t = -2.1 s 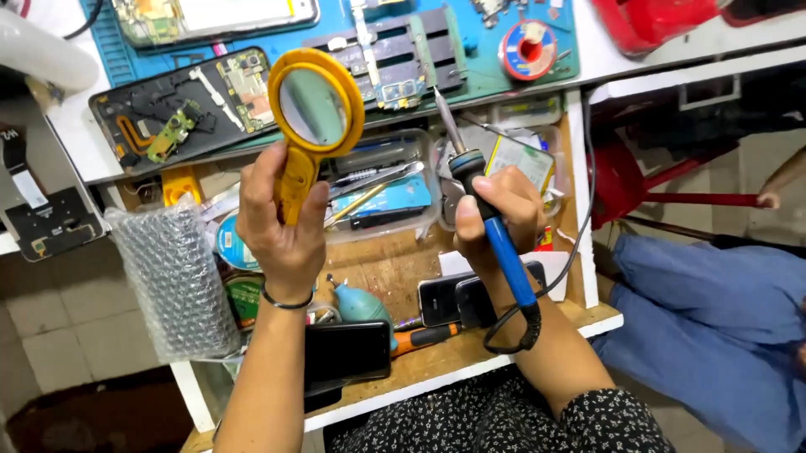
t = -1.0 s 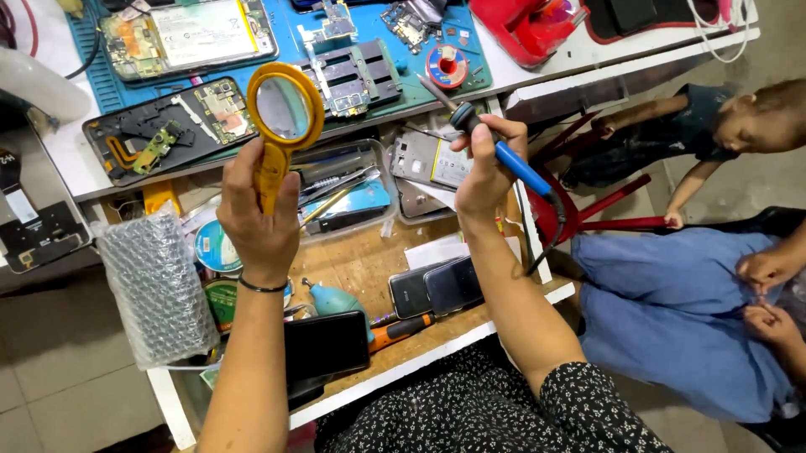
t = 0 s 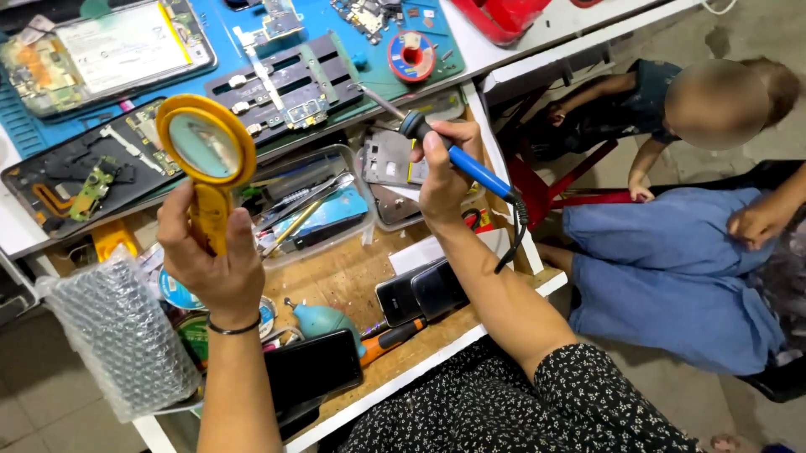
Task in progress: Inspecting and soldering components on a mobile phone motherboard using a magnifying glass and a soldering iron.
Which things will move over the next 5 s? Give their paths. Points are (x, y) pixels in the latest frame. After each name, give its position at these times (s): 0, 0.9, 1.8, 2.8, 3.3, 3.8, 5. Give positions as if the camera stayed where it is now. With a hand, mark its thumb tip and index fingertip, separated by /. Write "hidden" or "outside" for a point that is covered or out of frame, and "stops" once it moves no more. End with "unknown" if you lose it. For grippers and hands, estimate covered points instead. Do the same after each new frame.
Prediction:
yellow magnifying glass: (209, 170) (227, 173) (226, 174) (227, 170) (216, 174) (223, 186) (204, 173)
blue-handled soldering iron: (441, 145) (431, 146) (428, 144) (474, 123) (461, 130) (436, 141) outside
left hand: (236, 213)/(183, 186) (249, 204)/(195, 189) (249, 203)/(193, 192) (246, 198)/(192, 187) (250, 211)/(193, 194) (261, 201)/(214, 192) (231, 207)/(177, 194)
right hand: (432, 134)/(433, 129) (420, 133)/(419, 133) (417, 131)/(417, 128) (475, 107)/(457, 114) (457, 118)/(449, 110) (430, 145)/(425, 122) outside

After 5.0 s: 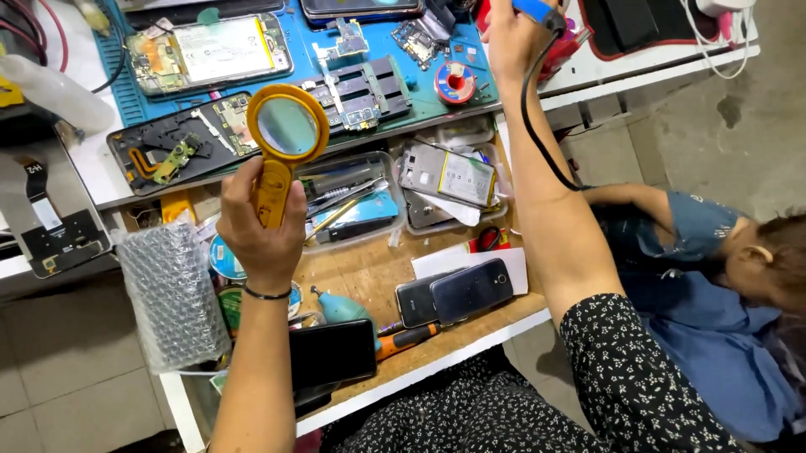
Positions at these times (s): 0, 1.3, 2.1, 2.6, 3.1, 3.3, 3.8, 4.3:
blue-handled soldering iron: (534, 10) hidden (492, 156) (452, 178) (450, 169) (450, 169) (449, 167) (461, 167)

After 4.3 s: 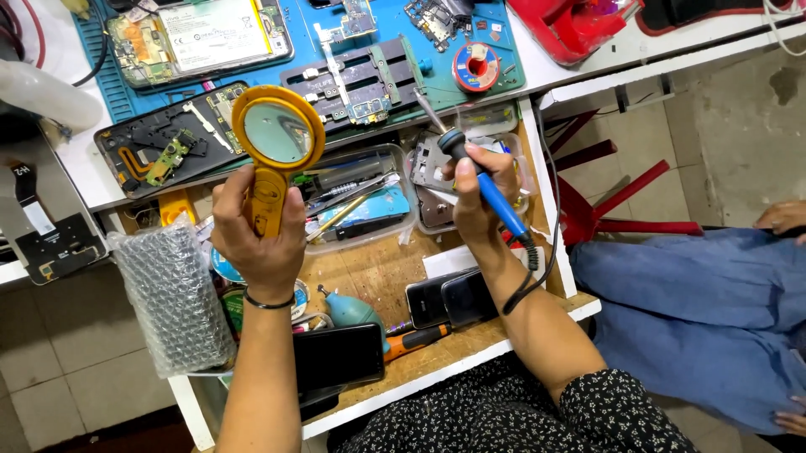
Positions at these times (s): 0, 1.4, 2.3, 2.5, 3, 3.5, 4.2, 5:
yellow magnifying glass: (273, 157) (276, 141) (271, 143) (276, 147) (360, 156) (369, 158) stops
blue-handled soldering iron: (475, 174) (477, 175) (598, 138) (547, 152) (454, 196) (452, 201) (443, 202) (441, 200)
left hand: (290, 189)/(244, 171) (291, 182)/(245, 156) (287, 183)/(240, 160) (292, 186)/(245, 162) (353, 193)/(333, 164) stops
right hand: (467, 159)/(466, 150) (455, 175)/(471, 146) (600, 111)/(591, 120) (546, 129)/(544, 130) (435, 176)/(442, 174) (437, 186)/(450, 180) (425, 186)/(437, 181) (425, 184)/(438, 176)

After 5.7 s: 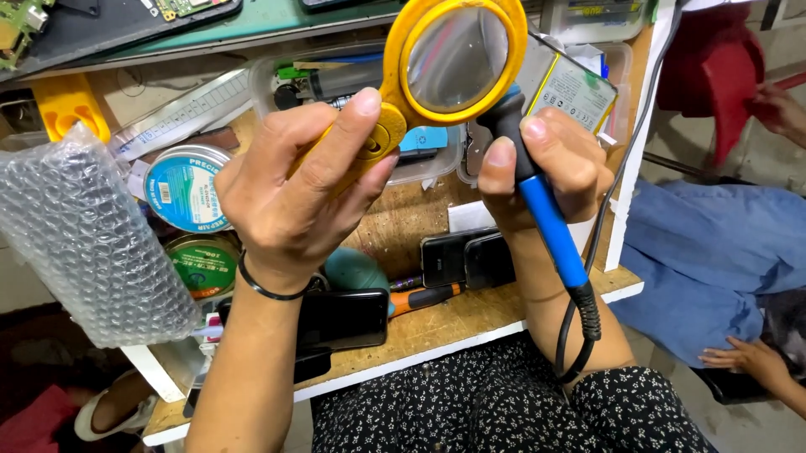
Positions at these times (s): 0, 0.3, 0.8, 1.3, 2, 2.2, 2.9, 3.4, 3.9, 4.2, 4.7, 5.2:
yellow magnifying glass: (422, 91) (421, 90) (317, 58) (324, 55) (329, 56) (330, 56) (333, 60) (335, 62) (333, 59) (335, 60) (274, 59) (229, 47)
blue-handled soldering iron: (526, 179) (525, 178) (540, 187) (526, 173) (519, 168) (518, 168) (519, 170) (516, 168) (504, 175) (500, 178) (471, 203) (433, 202)
left hand: (383, 139)/(366, 104) (384, 140)/(367, 105) (320, 134)/(259, 95) (324, 134)/(263, 95) (326, 134)/(269, 98) (326, 134)/(270, 97) (331, 134)/(280, 98) (331, 134)/(281, 98) (331, 132)/(279, 95) (333, 134)/(278, 99) (283, 124)/(209, 82) (257, 116)/(166, 77)
right hand: (504, 145)/(529, 137) (505, 145)/(531, 134) (533, 158)/(550, 151) (506, 146)/(524, 143) (501, 142)/(521, 138) (500, 140)/(520, 138) (502, 140)/(520, 139) (496, 139)/(518, 135) (483, 144)/(500, 140) (479, 145)/(497, 145) (431, 164)/(427, 152) (404, 160)/(407, 155)

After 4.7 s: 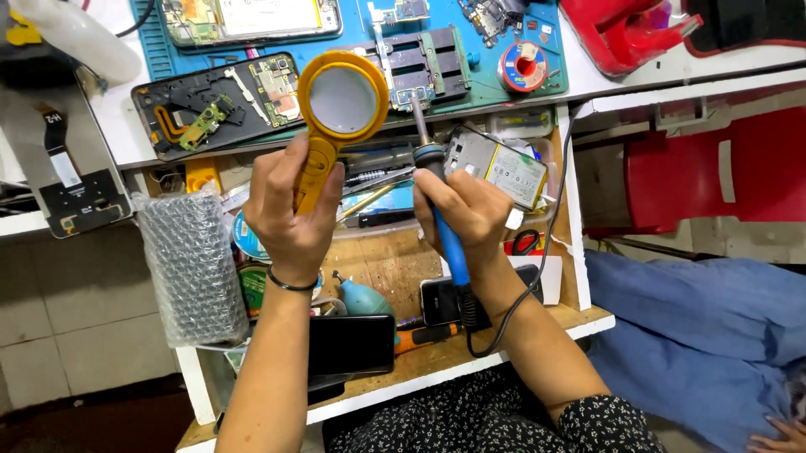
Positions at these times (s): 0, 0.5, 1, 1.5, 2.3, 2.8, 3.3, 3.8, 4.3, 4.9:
yellow magnifying glass: (332, 127) (313, 121) (319, 122) (319, 124) (326, 124) (327, 125) (401, 147) (422, 140) stops
blue-handled soldering iron: (440, 201) (419, 210) (424, 206) (425, 204) (428, 203) (468, 232) (559, 178) (578, 177) (573, 171) (573, 171)
left hand: (332, 162)/(302, 136) (320, 156)/(284, 132) (323, 158)/(290, 133) (324, 158)/(290, 134) (329, 160)/(296, 135) (329, 162)/(297, 136) (384, 180)/(373, 148) (399, 174)/(390, 145) stops
right hand: (414, 180)/(411, 171) (400, 182)/(401, 180) (403, 177)/(405, 175) (403, 177)/(405, 174) (408, 175)/(409, 177) (447, 212)/(446, 208) (545, 175)/(551, 158) (575, 161)/(578, 152) (569, 159)/(568, 140) (569, 157)/(568, 139)

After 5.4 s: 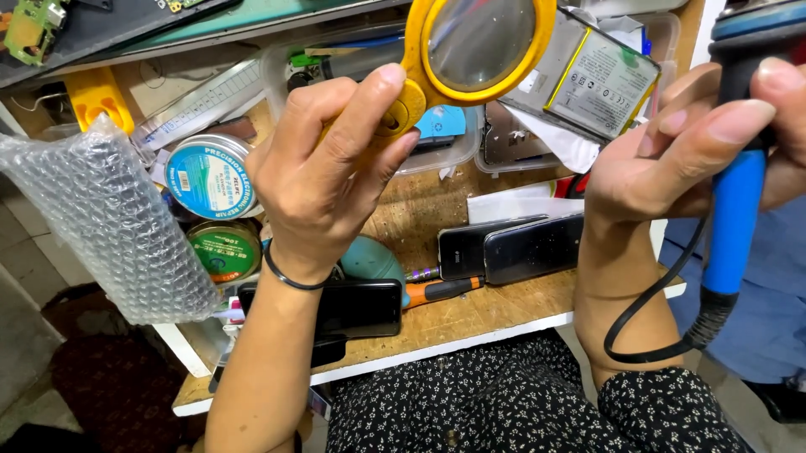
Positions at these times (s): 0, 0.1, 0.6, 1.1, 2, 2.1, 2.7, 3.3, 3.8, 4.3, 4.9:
yellow magnifying glass: (447, 68) (448, 68) (448, 72) (208, 155) (343, 267) (327, 248) outside (444, 238) (439, 272) stops
blue-handled soldering iron: (743, 151) (744, 152) (749, 151) (799, 143) (775, 129) outside outside outside (788, 137) outside outside
left hand: (407, 120)/(387, 77) (407, 119)/(383, 76) (405, 120)/(382, 78) (288, 173)/(172, 131) (303, 144)/(236, 115) (295, 133)/(239, 111) (364, 282)/(369, 247) (400, 231)/(411, 196) (389, 133)/(399, 69) (378, 6)/outside (364, 32)/outside
right hand: (750, 119)/(756, 77) (752, 118)/(756, 78) (758, 117)/(759, 80) outside (803, 100)/outside outside outside outside (798, 123)/(793, 65) outside outside

